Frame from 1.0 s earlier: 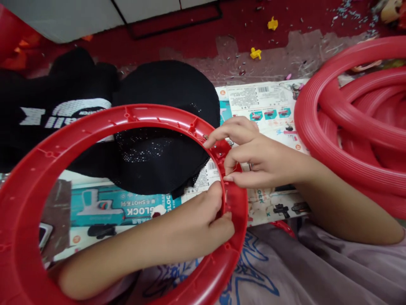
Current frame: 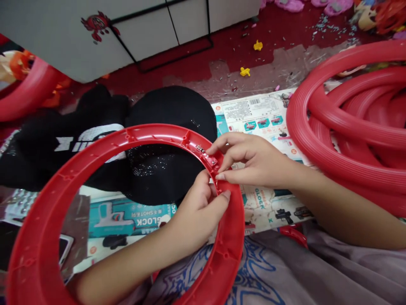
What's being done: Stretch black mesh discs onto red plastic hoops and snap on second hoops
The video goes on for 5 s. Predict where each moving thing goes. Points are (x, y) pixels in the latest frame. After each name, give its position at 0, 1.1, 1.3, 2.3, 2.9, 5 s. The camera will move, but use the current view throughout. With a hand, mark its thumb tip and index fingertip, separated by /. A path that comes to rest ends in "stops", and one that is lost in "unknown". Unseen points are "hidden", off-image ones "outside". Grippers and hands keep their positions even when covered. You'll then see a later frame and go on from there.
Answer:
red plastic hoop: (126, 233) (120, 229) (113, 232) (55, 220) (24, 234) (188, 123)
black mesh disc with white Throw Ball logo: (79, 140) (79, 140) (79, 140) (79, 140) (79, 140) outside
left hand: (232, 190)/(226, 173) (224, 209)/(226, 189) (221, 200)/(222, 184) (203, 189)/(200, 169) (206, 190)/(198, 173) unknown
right hand: (223, 174)/(222, 179) (221, 175)/(218, 183) (219, 178)/(215, 187) (205, 212)/(189, 174) (201, 227)/(188, 190) (278, 86)/(272, 103)

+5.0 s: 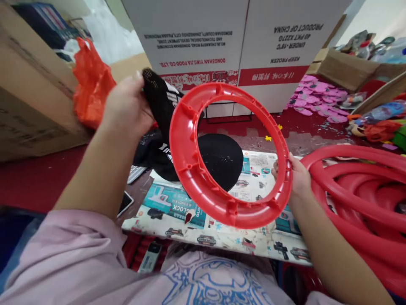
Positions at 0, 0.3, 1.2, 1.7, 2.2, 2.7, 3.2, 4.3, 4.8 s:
red plastic hoop: (232, 155) (233, 190) (226, 180) (221, 188) (221, 192) (221, 190) stops
black mesh disc with white Throw Ball logo: (164, 106) (134, 69) (242, 183) (226, 176) (220, 175) (221, 170) stops
left hand: (127, 72)/(148, 67) (89, 33)/(119, 26) (241, 178)/(238, 176) (215, 148)/(213, 153) (218, 146)/(215, 149) (216, 146)/(214, 150) (217, 147)/(216, 151) (217, 152)/(226, 149) (218, 151)/(225, 149)
right hand: (287, 152)/(283, 159) (272, 158)/(269, 160) (254, 190)/(246, 185) (239, 157)/(226, 148) (227, 154)/(220, 150) (228, 155)/(221, 149) (229, 157)/(221, 150) (233, 150)/(228, 151) (233, 152)/(229, 151)

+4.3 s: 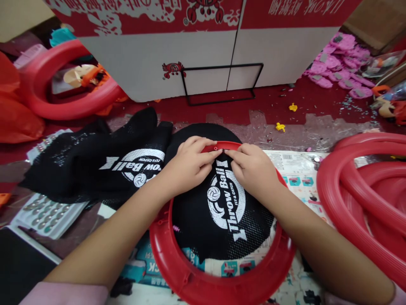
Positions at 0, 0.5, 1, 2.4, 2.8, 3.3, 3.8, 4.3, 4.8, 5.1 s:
red plastic hoop: (223, 225) (221, 223) (217, 244) (207, 231) (198, 235) (223, 249) (223, 247) (223, 249) (222, 253) (220, 252)
black mesh disc with white Throw Ball logo: (222, 205) (221, 205) (217, 217) (209, 214) (207, 218) (218, 227) (218, 226) (218, 226) (217, 229) (216, 230)
left hand: (210, 160)/(223, 153) (210, 158)/(221, 151) (189, 174)/(192, 151) (212, 160)/(206, 158) (207, 165)/(202, 159) (210, 167)/(209, 166) (210, 166)/(209, 170) (206, 167)/(205, 170) (216, 170)/(216, 172) (215, 168)/(213, 175)
right hand: (234, 156)/(225, 154) (235, 158)/(226, 154) (229, 174)/(221, 169) (227, 170)/(221, 170) (228, 175)/(221, 175) (225, 177)/(216, 172) (226, 172)/(216, 167) (227, 178)/(218, 173) (229, 176)/(222, 174) (229, 175)/(222, 173)

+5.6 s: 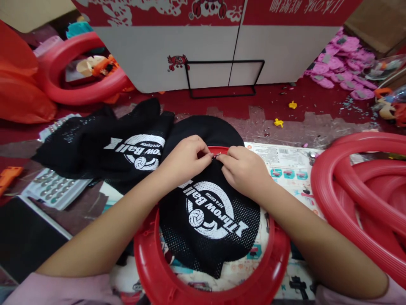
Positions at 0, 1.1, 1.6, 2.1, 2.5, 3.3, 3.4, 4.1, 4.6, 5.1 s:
red plastic hoop: (212, 232) (206, 240) (205, 239) (207, 239) (207, 238) (215, 241) (215, 240) (215, 240) (211, 243) (212, 243)
black mesh disc with white Throw Ball logo: (209, 212) (199, 220) (199, 219) (200, 219) (199, 220) (204, 224) (204, 225) (205, 220) (201, 224) (202, 226)
left hand: (210, 155)/(207, 161) (209, 160)/(208, 164) (204, 158)/(205, 163) (206, 158)/(208, 163) (203, 163)/(208, 157) (202, 162)/(201, 164) (202, 160)/(200, 163) (202, 158)/(202, 160) (193, 167)/(198, 161) (199, 163)/(204, 164)
right hand: (224, 161)/(219, 159) (219, 172)/(213, 169) (221, 167)/(214, 164) (220, 166)/(216, 164) (222, 180)/(222, 183) (217, 169)/(210, 167) (217, 167)/(211, 166) (216, 163)/(213, 163) (219, 176)/(220, 179) (215, 169)/(209, 168)

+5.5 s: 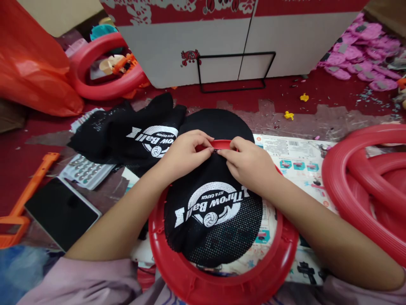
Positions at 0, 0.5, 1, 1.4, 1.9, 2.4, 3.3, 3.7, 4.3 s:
left hand: (211, 149)/(212, 155) (211, 148)/(210, 154) (211, 150)/(211, 155) (208, 153)/(209, 148) (211, 155)/(216, 152) (208, 149)/(209, 151) (209, 148)/(208, 153) (205, 143)/(207, 143) (209, 150)/(210, 151)
right hand: (226, 155)/(219, 154) (226, 154)/(221, 154) (228, 155)/(226, 158) (230, 173)/(235, 173) (229, 161)/(228, 161) (227, 159)/(218, 156) (227, 157)/(219, 151) (229, 159)/(222, 157) (226, 157)/(217, 155)

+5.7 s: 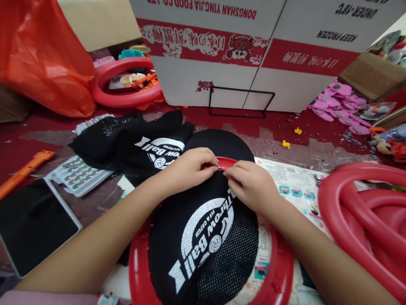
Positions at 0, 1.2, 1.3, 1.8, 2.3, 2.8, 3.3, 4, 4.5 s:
black mesh disc with white Throw Ball logo: (204, 236) (203, 235) (203, 234) (205, 232) (201, 236) (197, 237) (198, 236) (200, 230) (196, 241)
left hand: (216, 168)/(220, 171) (215, 162)/(213, 168) (215, 165)/(215, 168) (211, 166)/(212, 162) (211, 169)/(216, 167) (212, 168)/(213, 167) (213, 169)/(212, 171) (209, 160)/(205, 166) (200, 165)/(203, 165)
right hand: (229, 176)/(223, 177) (231, 172)/(228, 175) (230, 175)/(226, 178) (228, 186)/(232, 186) (226, 185)/(214, 181) (229, 176)/(219, 173) (229, 175)/(219, 171) (225, 172)/(217, 167) (220, 182)/(216, 182)

